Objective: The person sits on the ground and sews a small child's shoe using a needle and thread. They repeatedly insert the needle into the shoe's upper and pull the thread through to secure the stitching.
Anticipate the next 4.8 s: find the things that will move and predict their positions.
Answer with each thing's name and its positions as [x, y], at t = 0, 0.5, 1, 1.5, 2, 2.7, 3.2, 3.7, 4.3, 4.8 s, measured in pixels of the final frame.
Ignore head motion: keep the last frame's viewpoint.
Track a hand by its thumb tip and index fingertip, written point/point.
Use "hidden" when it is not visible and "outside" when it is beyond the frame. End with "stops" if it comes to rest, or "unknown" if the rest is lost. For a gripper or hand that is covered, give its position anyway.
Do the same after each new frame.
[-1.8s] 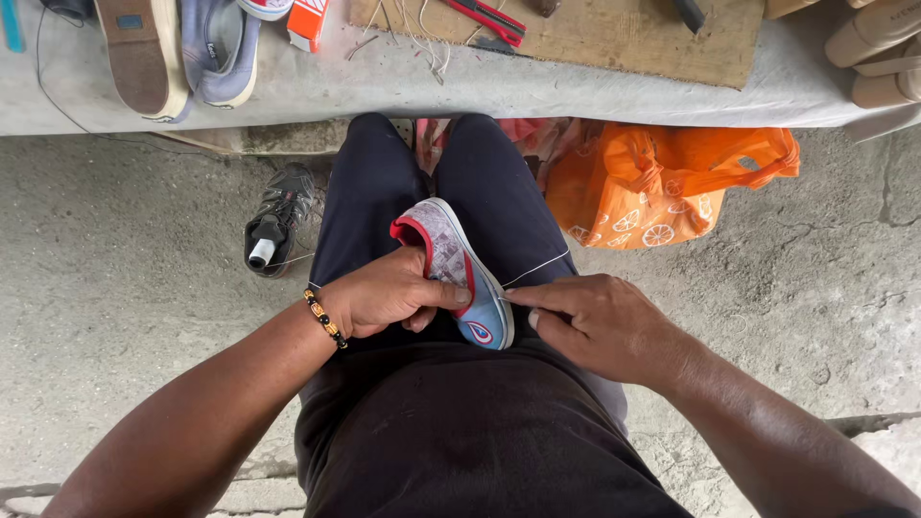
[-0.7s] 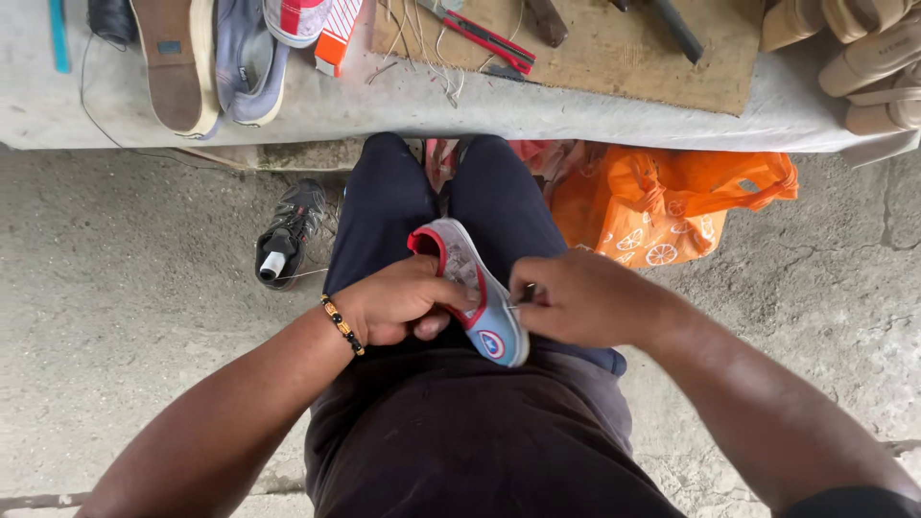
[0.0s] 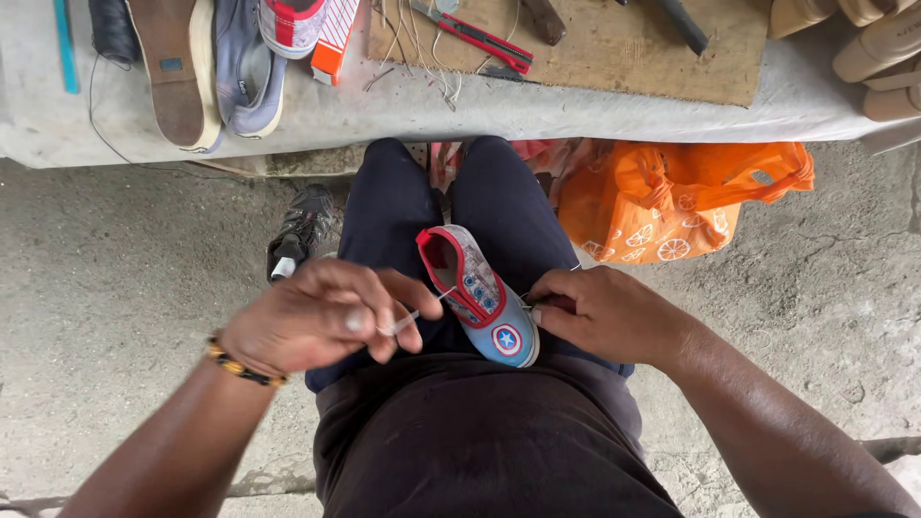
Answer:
black-handled sewing awl: [537, 302] [535, 309] [531, 313] [561, 307] [608, 302] [558, 299] [589, 300] [569, 306] [546, 313] [553, 320]
white sewing thread: [420, 309] [566, 273] [559, 276] [553, 279] [564, 299] [414, 258] [563, 294] [577, 278] [435, 259] [566, 289]
left hand: [372, 319]/[387, 318] [455, 284]/[461, 296] [448, 307]/[447, 314] [449, 290]/[456, 296] [442, 282]/[457, 277] [364, 249]/[372, 227] [406, 264]/[409, 259] [411, 266]/[415, 268] [399, 253]/[365, 256] [422, 254]/[416, 254]
right hand: [538, 316]/[530, 302] [532, 319]/[531, 309] [530, 315]/[540, 312] [527, 324]/[571, 313] [605, 315]/[590, 322] [548, 302]/[540, 286] [593, 310]/[569, 303] outside [510, 332]/[548, 333] [516, 357]/[534, 308]

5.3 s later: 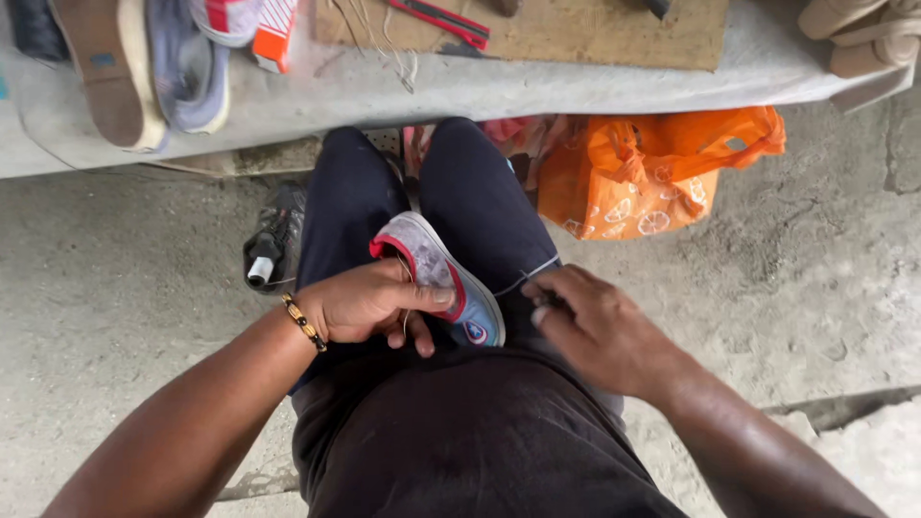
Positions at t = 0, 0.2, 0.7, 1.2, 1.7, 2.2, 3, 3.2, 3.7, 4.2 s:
small blue child's shoe with red trim: [449, 281] [451, 286] [450, 290] [448, 295] [435, 285] [461, 291] [463, 288] [465, 293] [463, 293] [462, 281]
black-handled sewing awl: [544, 296] [534, 323] [531, 329] [503, 320] [514, 311] [525, 303] [530, 301] [526, 306] [516, 306] [537, 305]
white sewing thread: [530, 275] [530, 275] [530, 275] [530, 275] [530, 275] [403, 251] [547, 266] [551, 266] [550, 261] [543, 267]
left hand: [458, 294]/[451, 307] [457, 300]/[458, 308] [456, 285]/[455, 303] [461, 285]/[453, 304] [456, 284]/[448, 300] [391, 285]/[398, 258] [428, 268]/[427, 285] [429, 279]/[427, 293] [432, 297]/[431, 306] [423, 276]/[428, 286]
right hand: [529, 318]/[520, 285] [537, 337]/[516, 307] [528, 334]/[503, 312] [518, 328]/[502, 329] [489, 329]/[496, 314] [524, 313]/[517, 294] [525, 312]/[518, 296] [526, 316]/[523, 306] [510, 316]/[526, 310] [514, 320]/[548, 310]

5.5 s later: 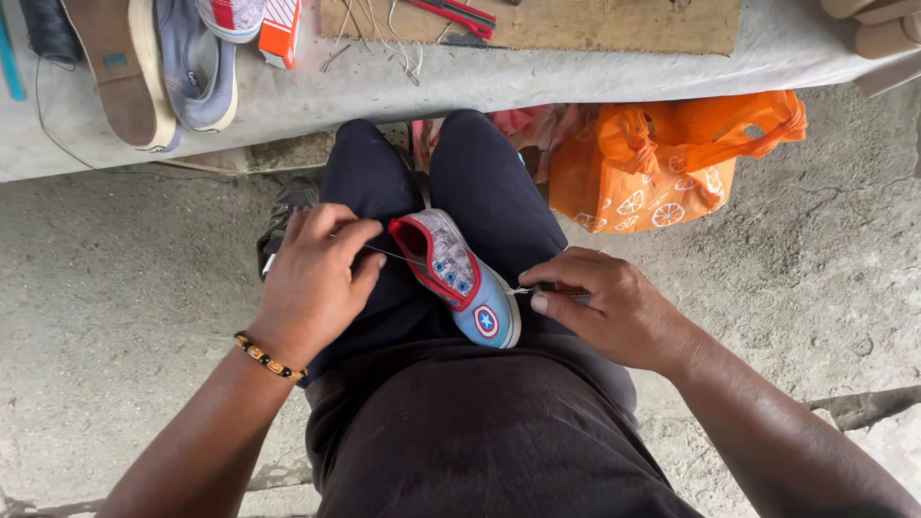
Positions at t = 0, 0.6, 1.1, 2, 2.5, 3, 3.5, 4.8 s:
black-handled sewing awl: [544, 289] [552, 296] [546, 297] [534, 298] [536, 300] [544, 325] [551, 319] [514, 313]
white sewing thread: [396, 256] [404, 255] [400, 262] [414, 259] [407, 260] [540, 275] stops
left hand: [370, 258]/[372, 226] [371, 249]/[370, 244] [369, 249]/[354, 256] [411, 270]/[408, 251] [383, 246]/[350, 259] [450, 280]/[440, 301] [464, 307]/[459, 314] [470, 294]/[468, 308]
right hand: [532, 298]/[522, 277] [549, 302]/[539, 284] unknown

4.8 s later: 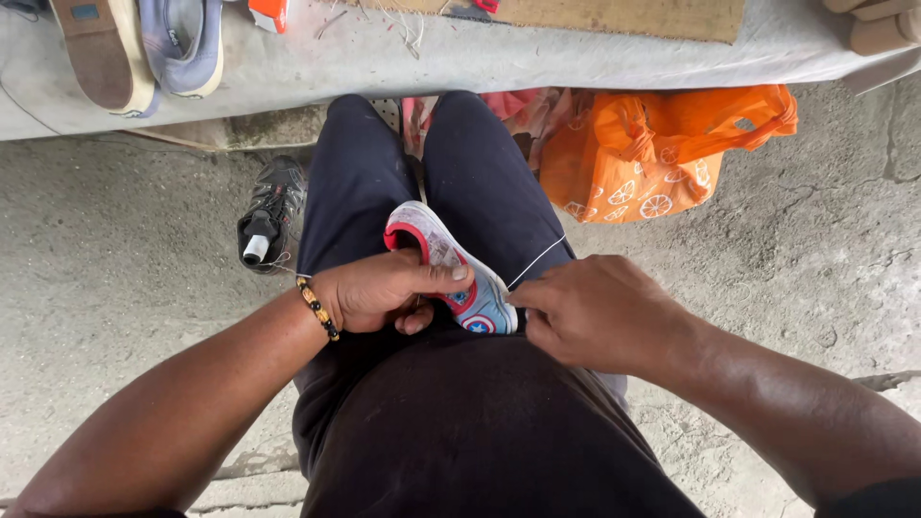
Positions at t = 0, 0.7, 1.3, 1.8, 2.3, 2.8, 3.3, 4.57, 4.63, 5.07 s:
small blue child's shoe with red trim: [455, 272] [471, 259] [468, 258] [472, 262] [477, 272] [478, 266] [476, 266] [469, 263] stops
black-handled sewing awl: [515, 298] [547, 265] [547, 267] [545, 276] [539, 288] [536, 283] [556, 282] [561, 276] [568, 274] [568, 281]
white sewing thread: [537, 260] [414, 238] [379, 242] [555, 247] [559, 242] [567, 235] [556, 251] [409, 229] [422, 234] [431, 225]
left hand: [472, 277]/[468, 292] [402, 236]/[406, 230] [340, 261]/[343, 251] [428, 245]/[445, 240] [441, 276]/[456, 285] [450, 297]/[416, 308] [428, 274]/[436, 271] [359, 233]/[363, 202] [366, 237]/[367, 212] [375, 229]/[371, 225]
right hand: [528, 308]/[517, 313] [541, 281]/[529, 266] [539, 280]/[533, 265] [539, 287]/[531, 273] [537, 297]/[543, 292] [535, 294]/[543, 284] [531, 297]/[562, 284] [557, 287]/[538, 265] [563, 284]/[549, 262] [557, 285]/[546, 267]

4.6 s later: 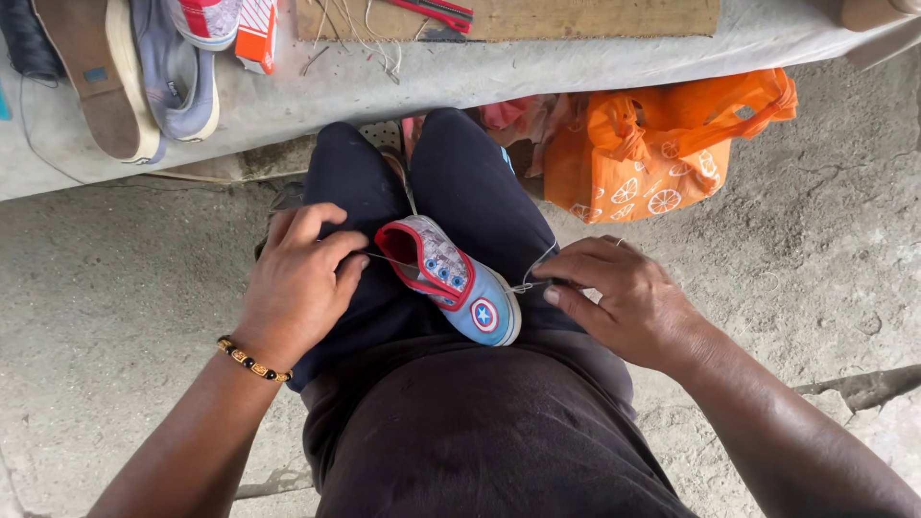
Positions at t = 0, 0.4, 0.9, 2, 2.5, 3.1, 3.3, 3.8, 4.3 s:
small blue child's shoe with red trim: [452, 281] [452, 281] [452, 281] [453, 280] [437, 286] [451, 295] stops
black-handled sewing awl: [550, 283] [551, 290] hidden [532, 306] [520, 306] [538, 324] [534, 323] [514, 314] [519, 303]
white sewing thread: [391, 259] [399, 252] [392, 247] [383, 280] [520, 289] stops
left hand: [356, 260]/[356, 237] [363, 252]/[359, 250] [349, 248]/[354, 251] [389, 248]/[411, 259] [440, 293]/[426, 310] [457, 278]/[459, 309] [453, 280]/[461, 308] [457, 279]/[462, 306] [453, 265]/[455, 296]
right hand: [545, 294]/[531, 273] [540, 295]/[529, 278] outside [501, 338]/[514, 289] [499, 328]/[498, 283] [533, 343]/[517, 308] [537, 328]/[513, 307] [525, 329]/[527, 330] [519, 309]/[523, 306]

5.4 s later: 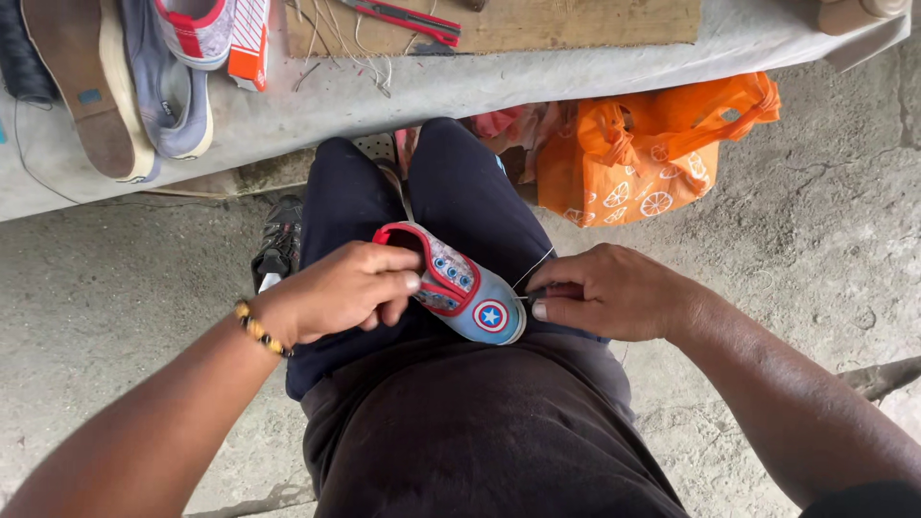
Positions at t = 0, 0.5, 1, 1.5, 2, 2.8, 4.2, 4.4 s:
black-handled sewing awl: [535, 296] [529, 305] [523, 303] [536, 293] [534, 281] [533, 293] [554, 277] [558, 288]
white sewing thread: [532, 268] [540, 266] [536, 267] [416, 285] [366, 348] [555, 256] [533, 264] [538, 268]
left hand: [410, 275]/[432, 270] [444, 329]/[432, 331] [440, 353]/[433, 339] [382, 292]/[393, 282] [277, 420]/[288, 391] [461, 319]/[413, 339] [431, 292]/[437, 295] [436, 294]/[445, 286]
right hand: [533, 313]/[529, 295] [523, 316]/[544, 308] [516, 314]/[538, 307] [536, 298]/[554, 298] [535, 292]/[539, 281] [527, 304]/[548, 295] [523, 296]/[565, 281] [522, 306]/[573, 288]

